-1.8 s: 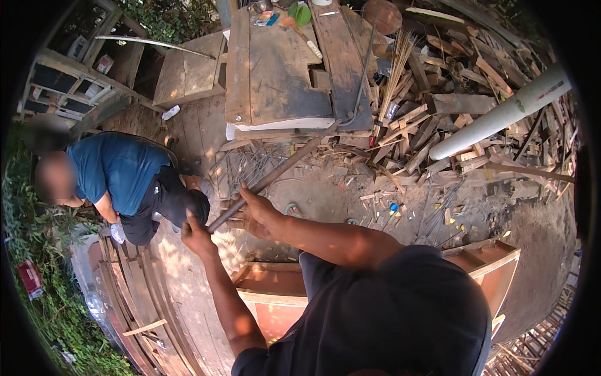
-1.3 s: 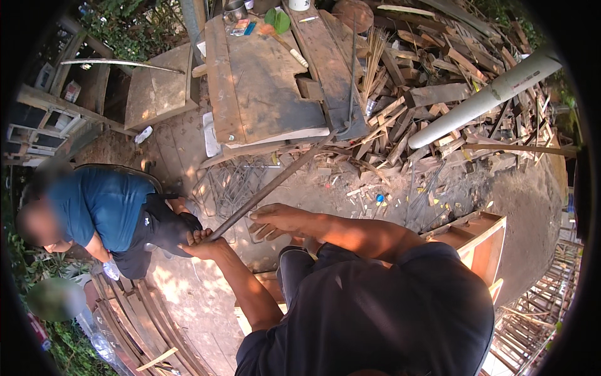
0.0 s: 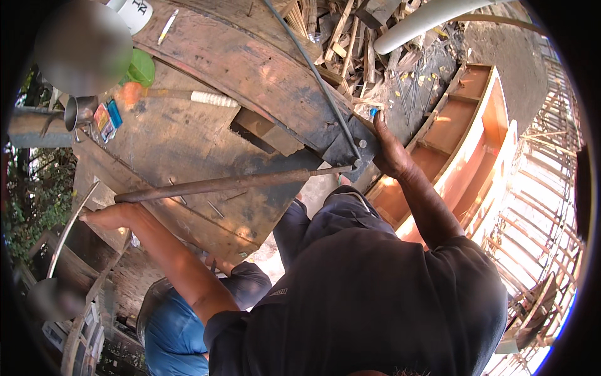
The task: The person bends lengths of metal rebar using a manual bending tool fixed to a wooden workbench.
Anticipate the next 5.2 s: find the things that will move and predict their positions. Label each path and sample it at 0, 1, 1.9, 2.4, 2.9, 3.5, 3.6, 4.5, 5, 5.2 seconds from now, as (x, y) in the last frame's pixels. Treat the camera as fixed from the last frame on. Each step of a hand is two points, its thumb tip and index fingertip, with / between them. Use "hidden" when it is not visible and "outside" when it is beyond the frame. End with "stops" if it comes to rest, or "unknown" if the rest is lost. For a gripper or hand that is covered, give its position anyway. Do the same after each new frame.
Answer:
rusty metal bending lever pipe: (230, 183) (219, 147) (275, 358) (456, 265) (468, 158) (449, 113) (446, 114) (419, 107) (420, 102) (419, 101)
hooked steel rebar: (315, 73) (307, 65) (450, 96) (435, 176) (453, 176) (455, 114) (449, 110) (403, 70) stops
left hand: (82, 218)/(85, 205) (83, 146)/(91, 154) outside (491, 274)/(471, 281) (484, 132)/(475, 134) (449, 90)/(448, 99) (445, 92)/(445, 101) (416, 97)/(414, 100) (416, 96)/(413, 97) (414, 91)/(409, 92)
right hand: (379, 114)/(349, 119) (345, 95)/(350, 90) (444, 151)/(436, 145) (427, 206)/(424, 208) (457, 178)/(452, 177) (456, 120)/(453, 118) (450, 113)/(447, 111) (405, 68)/(404, 68) (404, 67)/(403, 66) (402, 67)/(400, 66)

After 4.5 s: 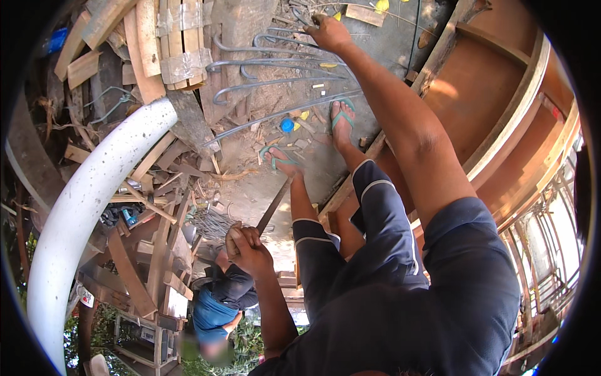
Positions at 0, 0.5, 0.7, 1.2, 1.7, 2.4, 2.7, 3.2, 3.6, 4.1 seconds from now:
rusty metal bending lever pipe: (267, 216) (277, 192) (282, 178) (302, 136) (324, 93) (305, 120) (296, 104) (282, 150) (283, 174) (288, 176)
hooked steel rebar: (305, 31) (300, 30) (299, 26) (348, 58) (347, 99) (309, 80) (291, 68) (272, 49) stops
hooked steel rebar: (414, 38) (414, 38) (414, 38) (414, 38) (414, 38) (414, 38) (414, 38) (414, 38) (404, 46) (388, 32)
left hand: (231, 230)/(240, 223) (251, 198)/(258, 190) (260, 170)/(263, 160) (340, 98)/(326, 84) (343, 107)/(335, 93) (285, 101)/(275, 90) (263, 91)/(256, 82) (243, 159)/(239, 143) (255, 202)/(253, 188) (279, 194)/(277, 186)
right hand: (304, 27)/(311, 20) (296, 33)/(299, 26) (296, 31)/(295, 26) (329, 58)/(335, 55) (330, 135)/(322, 124) (269, 160)/(270, 150) (246, 123)/(247, 114) (398, 56)/(405, 54) (404, 53)/(411, 53) (380, 42)/(384, 37)

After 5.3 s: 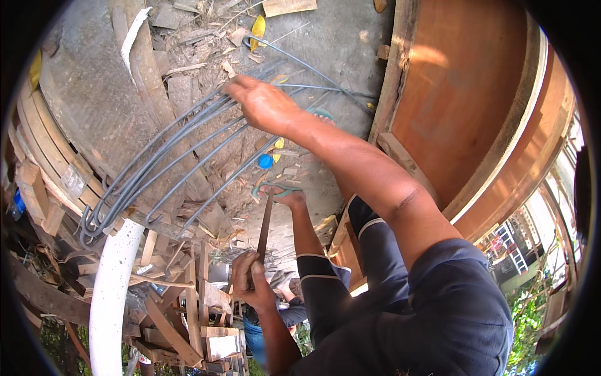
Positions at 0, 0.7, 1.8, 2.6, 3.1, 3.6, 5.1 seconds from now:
rusty metal bending lever pipe: (262, 244) (277, 240) (292, 219) (279, 222) (272, 237) (264, 258) (259, 345)
hooked steel rebar: (188, 129) (172, 144) (172, 144) (172, 144) (172, 144) (172, 144) hidden
hooked steel rebar: (308, 86) (293, 90) (228, 136) (167, 150) (167, 150) (167, 150) hidden
hooked steel rebar: (308, 67) (308, 67) (308, 67) (350, 41) (270, 50) (181, 96) (144, 310)
straight steel rebar: (239, 170) (239, 170) (239, 170) (239, 170) (239, 170) (239, 170) (284, 347)
left hand: (256, 265)/(254, 255) (276, 255)/(273, 246) (296, 232)/(295, 223) (288, 237)/(285, 229) (283, 248)/(278, 240) (277, 262)/(270, 254) (262, 344)/(255, 341)
right hand: (249, 98)/(237, 89) (317, 95)/(315, 90) (246, 121)/(254, 112) (354, 52)/(364, 47) (291, 71)/(288, 62) (217, 90)/(210, 79) (291, 350)/(289, 335)

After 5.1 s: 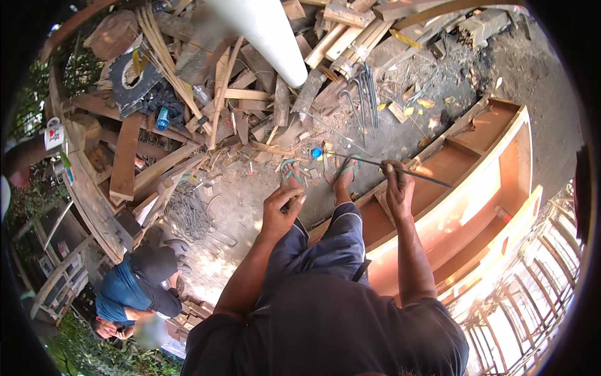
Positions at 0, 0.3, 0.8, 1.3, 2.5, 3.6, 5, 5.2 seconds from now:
rusty metal bending lever pipe: (290, 201) (260, 225) (243, 310) (207, 308) (157, 254) (153, 261) (189, 316) (189, 314)
straight steel rebar: (383, 165) (381, 191) (298, 233) (147, 233) (110, 189) (128, 184) (160, 240) (131, 228)
left hand: (301, 198)/(301, 189) (272, 225)/(262, 209) (248, 305)/(244, 300) (206, 305)/(204, 299) (157, 252)/(157, 247) (150, 256)/(152, 249) (165, 306)/(169, 302) (172, 301)/(175, 296)
right hand: (391, 164)/(387, 162) (455, 166)/(439, 167) (365, 114)/(350, 127) (138, 215)/(135, 196) (112, 184)/(118, 172) (107, 171)/(115, 163) (172, 174)/(164, 157) (111, 167)/(111, 158)

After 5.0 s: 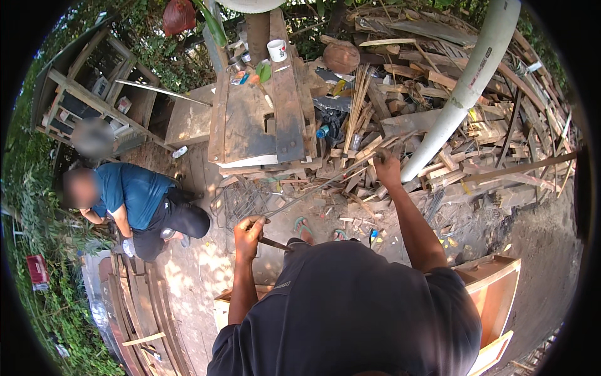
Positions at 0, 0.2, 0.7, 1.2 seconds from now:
rusty metal bending lever pipe: (271, 243) (265, 245) (275, 204) (278, 189)
straight steel rebar: (338, 176) (314, 154) (305, 130) (304, 117)
left hand: (263, 218)/(267, 220) (268, 222)/(271, 223) (283, 197)/(283, 195) (286, 184)/(286, 183)
right hand: (375, 158)/(376, 149) (336, 120)/(336, 117) (303, 108)/(305, 108) (303, 110)/(310, 110)

